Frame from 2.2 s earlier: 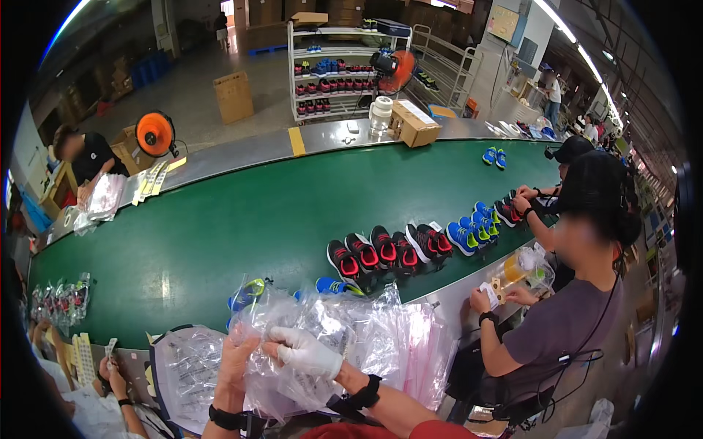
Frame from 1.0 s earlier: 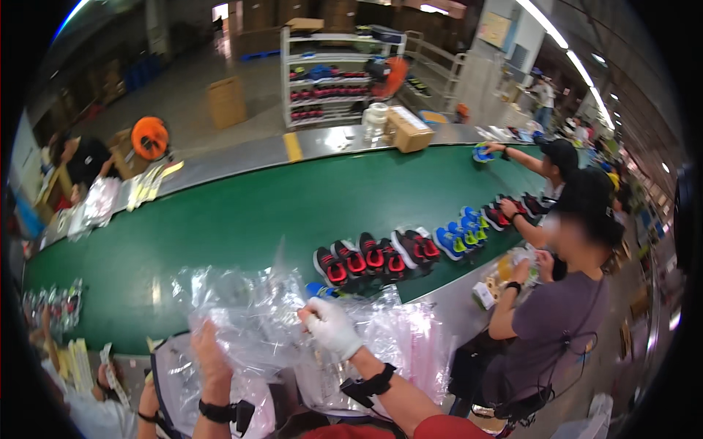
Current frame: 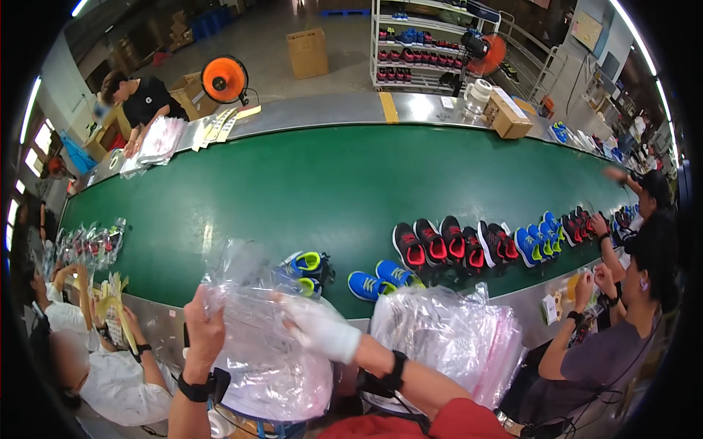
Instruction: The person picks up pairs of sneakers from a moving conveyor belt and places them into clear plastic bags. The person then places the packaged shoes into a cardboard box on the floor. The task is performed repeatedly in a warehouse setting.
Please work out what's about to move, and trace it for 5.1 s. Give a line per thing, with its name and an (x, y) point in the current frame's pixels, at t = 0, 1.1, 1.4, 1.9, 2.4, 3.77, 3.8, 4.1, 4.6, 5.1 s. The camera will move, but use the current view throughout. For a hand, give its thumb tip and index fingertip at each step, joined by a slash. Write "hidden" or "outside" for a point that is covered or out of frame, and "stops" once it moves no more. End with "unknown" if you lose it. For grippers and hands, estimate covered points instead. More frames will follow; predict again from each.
clear plastic bag: (250, 296) (253, 261) (278, 251) (330, 276) (319, 279) (257, 258) stops
pair of blue and lime sneakers: (301, 274) (317, 227) (314, 273) (335, 276) (307, 266) (257, 262) stops
clear plastic bag: hidden hidden hidden hidden hidden (344, 326) (327, 314) (246, 301) (258, 291) (283, 253)
pair of blue and lime sneakers: (384, 282) (384, 282) (384, 282) (384, 282) (384, 282) (384, 282) (384, 282) (384, 282) (355, 290) (350, 283)
left hand: (216, 300)/(214, 285) (225, 260)/(228, 257) (260, 273)/(262, 264) (394, 315)/(400, 308) (337, 338)/(348, 323) (356, 404)/(372, 391) (339, 398)/(353, 385) (203, 291)/(200, 287) (226, 297)/(225, 295) (273, 276)/(275, 265)
right hand: (283, 331)/(275, 318) (381, 226)/(353, 226) (324, 299)/(340, 293) (338, 334)/(335, 326) (315, 284)/(320, 272) (325, 331)/(320, 323) (320, 332)/(315, 324) (309, 334)/(298, 318) (374, 310)/(376, 303) (390, 304)/(385, 285)

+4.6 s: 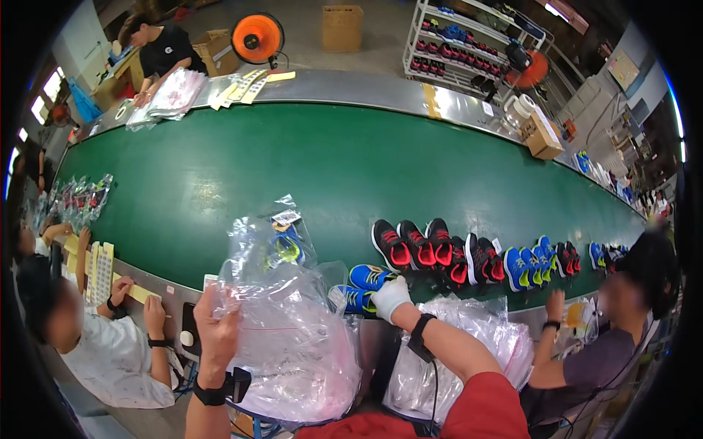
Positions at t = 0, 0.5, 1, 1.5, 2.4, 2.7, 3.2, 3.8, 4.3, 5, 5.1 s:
clear plastic bag: (269, 285) (304, 241) (368, 243) (329, 251) (266, 232) stops
pair of blue and lime sneakers: (365, 289) (383, 295) (403, 266) (331, 228) (265, 231) stops
clear plastic bag: hidden hidden hidden hidden (466, 372) (429, 416) outside outside outside hidden hidden
left hand: (237, 297)/(236, 293) (299, 282)/(302, 269) (438, 288)/(440, 281) (410, 353)/(416, 342) (485, 393)/(482, 382) (435, 434)/(431, 426) outside outside outside outside/(283, 432) (290, 381)/(278, 373)
right hand: (380, 311)/(383, 304) (425, 327)/(418, 303) (379, 351)/(383, 343) (356, 286)/(366, 269) (469, 397)/(466, 371) outside/(433, 417) outside outside (350, 437)/(354, 429) outside (382, 433)/(374, 429)

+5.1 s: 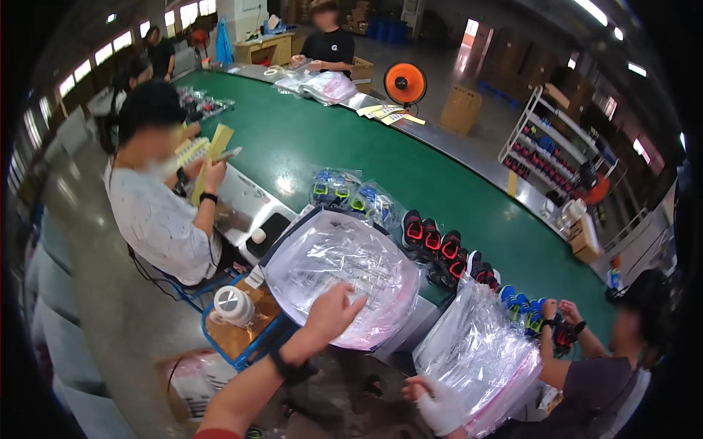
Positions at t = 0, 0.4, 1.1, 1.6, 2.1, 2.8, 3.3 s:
clear plastic bag: hidden (336, 275) (340, 290) (353, 285) (360, 274) (393, 288) (333, 188)
left hand: (363, 302)/(352, 294) (376, 304)/(361, 291) (358, 311)/(362, 307) (347, 284)/(349, 279) (358, 247)/(366, 257) (423, 329)/(425, 313) (345, 172)/(342, 165)
right hand: (417, 388)/(409, 383) (453, 379)/(447, 374) (365, 316)/(374, 306) (393, 299)/(396, 285) (431, 293)/(431, 292) (372, 282)/(369, 274) (419, 218)/(419, 207)

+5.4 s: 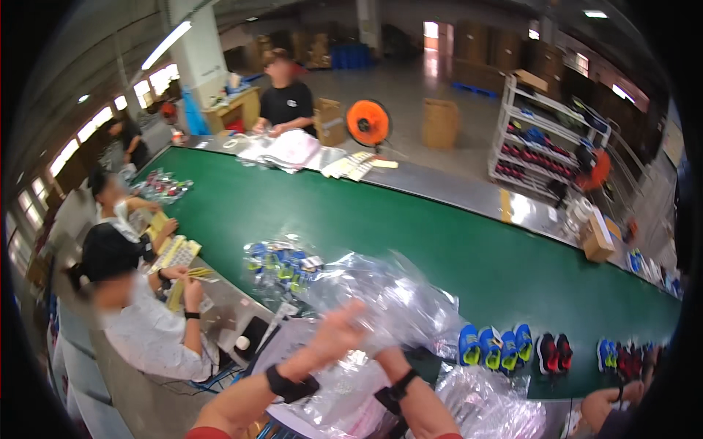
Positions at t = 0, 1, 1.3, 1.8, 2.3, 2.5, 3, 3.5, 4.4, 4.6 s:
clear plastic bag: (357, 296) (346, 312) (378, 386) (281, 306) (269, 294) (297, 302) (386, 302) (369, 307) hidden hidden
pair of black and red sneakers: (413, 313) (413, 313) (413, 313) (413, 313) (364, 308) (386, 297) (393, 307) (368, 311) hidden hidden
clear plastic bag: hidden hidden hidden hidden hidden hidden hidden hidden (372, 293) (390, 330)
left hand: (367, 327)/(366, 310) (344, 335)/(346, 326) (356, 437)/(376, 425) (254, 305)/(253, 295) (252, 305)/(251, 297) (272, 294)/(272, 288) (388, 340)/(393, 324) (399, 360)/(413, 351) (381, 334)/(382, 330) (407, 367)/(413, 360)
right hand: (345, 343)/(346, 338) (360, 373)/(366, 359) (361, 369)/(361, 354) (363, 307)/(364, 295) (356, 312)/(365, 309) (413, 293)/(395, 287) (377, 369)/(389, 361) (367, 374)/(374, 365) (356, 374)/(352, 359) (346, 376)/(340, 357)

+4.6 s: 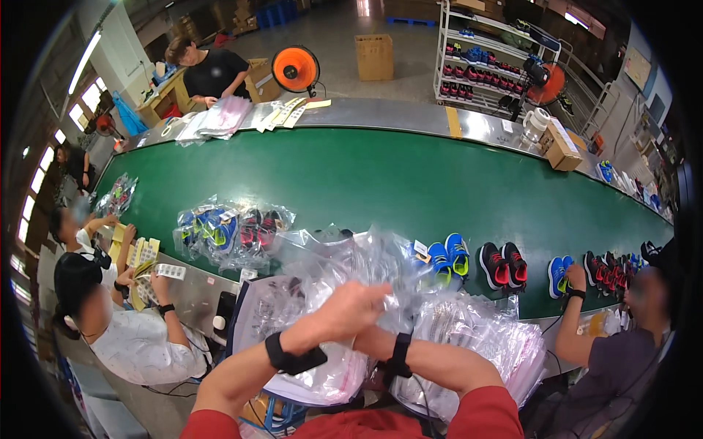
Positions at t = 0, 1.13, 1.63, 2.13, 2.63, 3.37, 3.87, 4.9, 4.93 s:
clear plastic bag: (373, 236) (352, 262) (355, 253) (392, 256) (360, 303) (340, 317) (298, 296) (248, 316) (249, 313)
clear plastic bag: (346, 269) (245, 248) (217, 257) hidden hidden hidden hidden hidden hidden
left hand: (373, 307)/(378, 298) (237, 259)/(239, 258) (221, 276)/(223, 274) (365, 317)/(358, 290) (351, 306)/(359, 307) (374, 363)/(376, 348) (265, 305)/(260, 296) (210, 333)/(207, 324) (213, 328)/(211, 319)
right hand: (313, 328)/(302, 309) (376, 242)/(384, 237) (365, 240)/(362, 253) (370, 286)/(364, 281) (368, 333)/(372, 337) (334, 300)/(328, 283) (299, 297)/(296, 285) (312, 263)/(316, 253) (314, 257)/(319, 248)

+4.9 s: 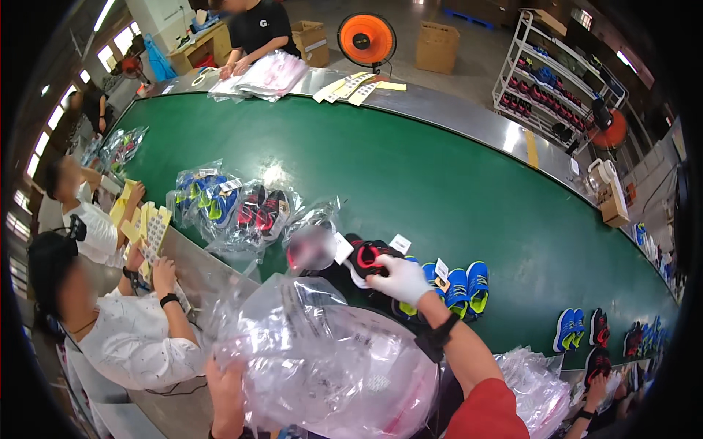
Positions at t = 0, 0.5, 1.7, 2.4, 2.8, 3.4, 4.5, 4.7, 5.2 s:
clear plastic bag: (275, 329) (322, 268) hidden (281, 228) stops
pair of black and red sneakers: (371, 261) (410, 343) hidden (280, 226) stops
clear plastic bag: hidden hidden (346, 292) (351, 340) (319, 366) (352, 368) stops
clear plastic bag: hidden hidden hidden (399, 269) (399, 269) (364, 260) hidden hidden hidden
clear plastic bag: hidden hidden hidden hidden hidden hidden (502, 399) (502, 399) (519, 411)
left hand: (237, 363)/(233, 347) (369, 327)/(374, 311) (349, 349)/(338, 332) (333, 359)/(332, 361) (323, 409)/(331, 402) (331, 350)/(323, 308) (455, 420)/(454, 403) (525, 418)/(520, 396) (496, 419)/(496, 406)
right hand: (372, 278)/(377, 266) (444, 384)/(449, 363) (342, 306)/(344, 299) (405, 394)/(401, 392) (441, 311)/(444, 304) (362, 279)/(362, 271) (559, 421)/(561, 414) (530, 432)/(531, 425) (545, 427)/(545, 420)

